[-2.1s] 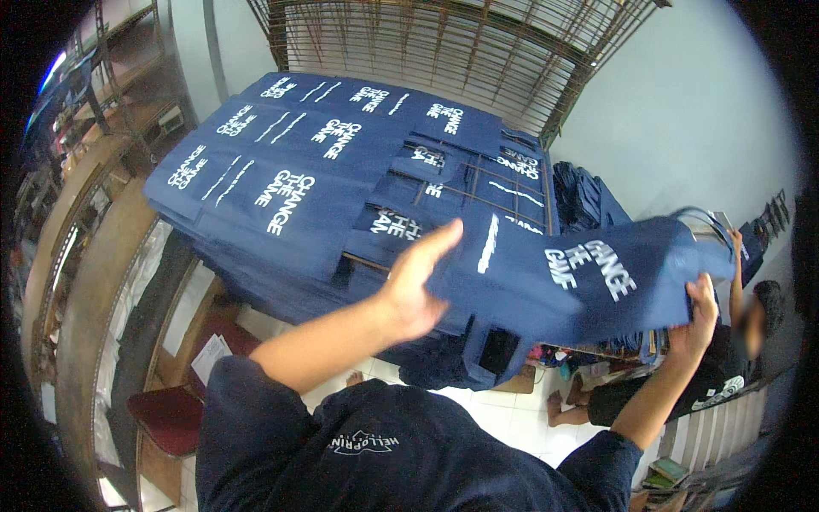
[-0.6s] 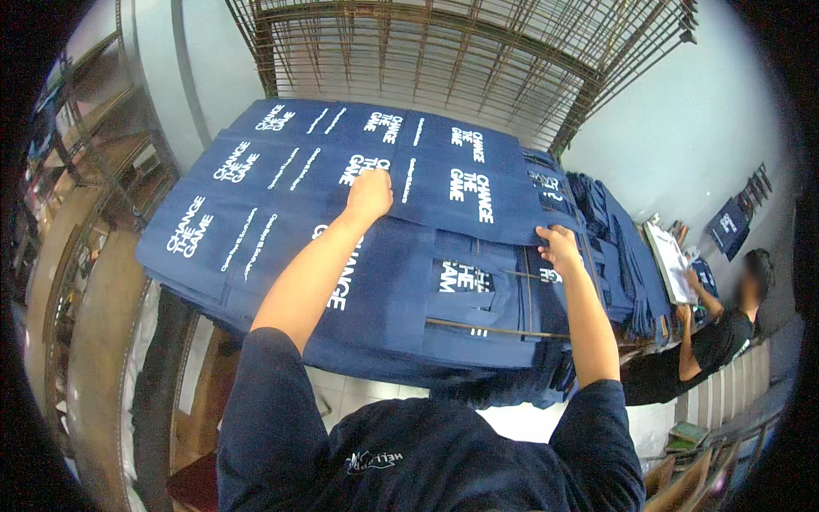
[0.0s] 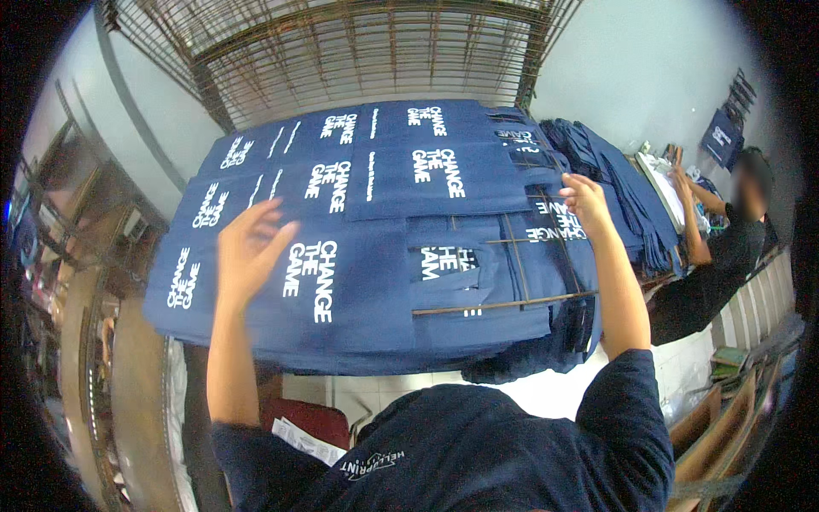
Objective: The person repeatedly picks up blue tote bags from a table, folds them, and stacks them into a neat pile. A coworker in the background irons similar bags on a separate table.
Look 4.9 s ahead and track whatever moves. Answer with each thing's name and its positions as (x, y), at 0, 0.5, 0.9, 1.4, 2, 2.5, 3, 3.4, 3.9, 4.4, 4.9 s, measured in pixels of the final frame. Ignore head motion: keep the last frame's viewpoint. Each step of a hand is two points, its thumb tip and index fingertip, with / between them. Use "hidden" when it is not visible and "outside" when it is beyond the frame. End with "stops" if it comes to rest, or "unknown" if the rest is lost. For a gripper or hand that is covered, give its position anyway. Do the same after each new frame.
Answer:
navy tote bag with white print: hidden hidden hidden hidden (699, 206) (699, 206) (671, 194) (652, 186) (691, 175) (648, 284) (411, 293)
left hand: (285, 228)/(275, 205) (198, 379)/(195, 378) (312, 442)/(309, 445) (362, 484)/(360, 487) (405, 483)/(400, 484) (401, 446)/(387, 444) (417, 460)/(403, 457) (427, 429)/(422, 425) (587, 282)/(624, 279) (506, 268)/(502, 228) (347, 317)/(332, 291)
right hand: (565, 177)/(565, 179) (581, 182)/(584, 172) (559, 190)/(546, 166) (537, 169)/(533, 167) (644, 213)/(638, 209) (637, 248)/(622, 255) (627, 228)/(624, 241) (644, 207)/(641, 204) (743, 205)/(738, 192) (736, 240)/(728, 208) (563, 281)/(569, 263)

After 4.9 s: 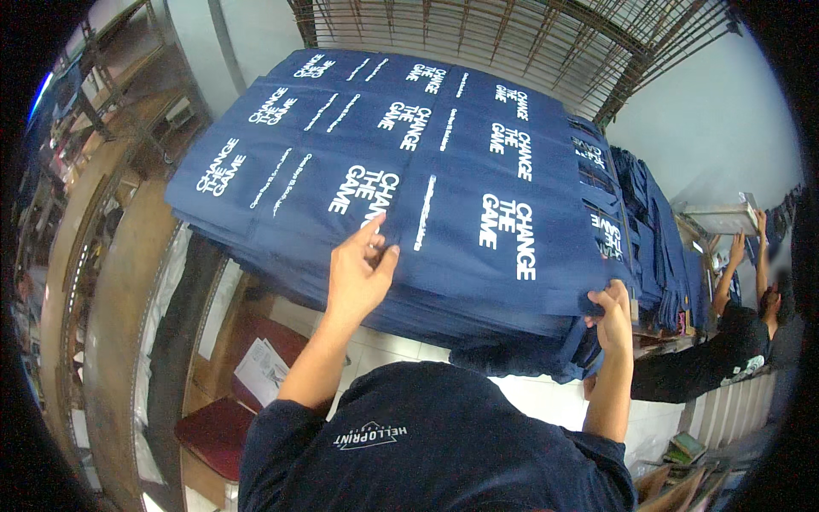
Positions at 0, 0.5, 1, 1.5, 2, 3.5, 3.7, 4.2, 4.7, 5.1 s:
left hand: (393, 250)/(386, 219) (392, 256)/(387, 246) (389, 258)/(382, 242) (317, 277)/(311, 255) (317, 329)/(318, 300) (420, 396)/(409, 386) (394, 405)/(387, 399) (402, 402)/(392, 393) (389, 404)/(377, 396) (415, 401)/(401, 392)
right hand: (595, 294)/(604, 281) (588, 307)/(601, 296) (593, 306)/(592, 306) (652, 341)/(644, 349) (545, 404)/(546, 413) (551, 392)/(553, 391) (552, 397)/(554, 396) (552, 388)/(555, 386) (548, 394)/(551, 393) (553, 390)/(555, 388)

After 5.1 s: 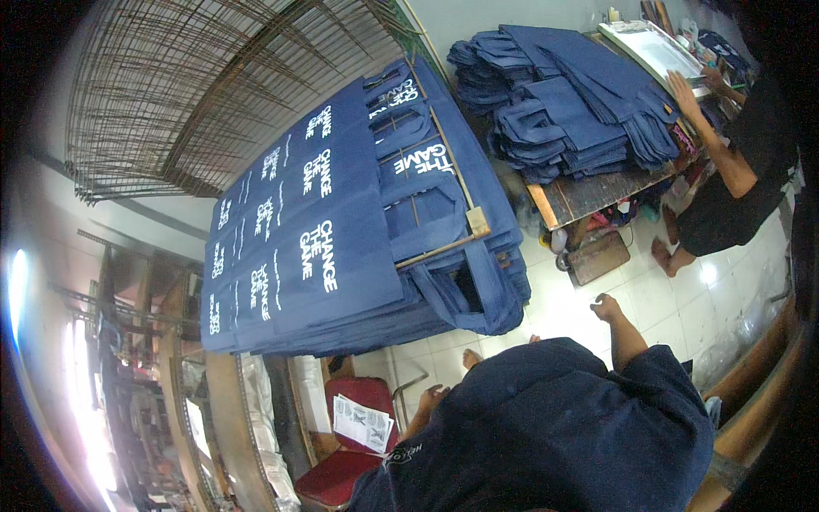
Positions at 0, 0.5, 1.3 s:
right hand: (591, 307)/(598, 301) (602, 231)/(603, 233) (610, 118)/(595, 119)

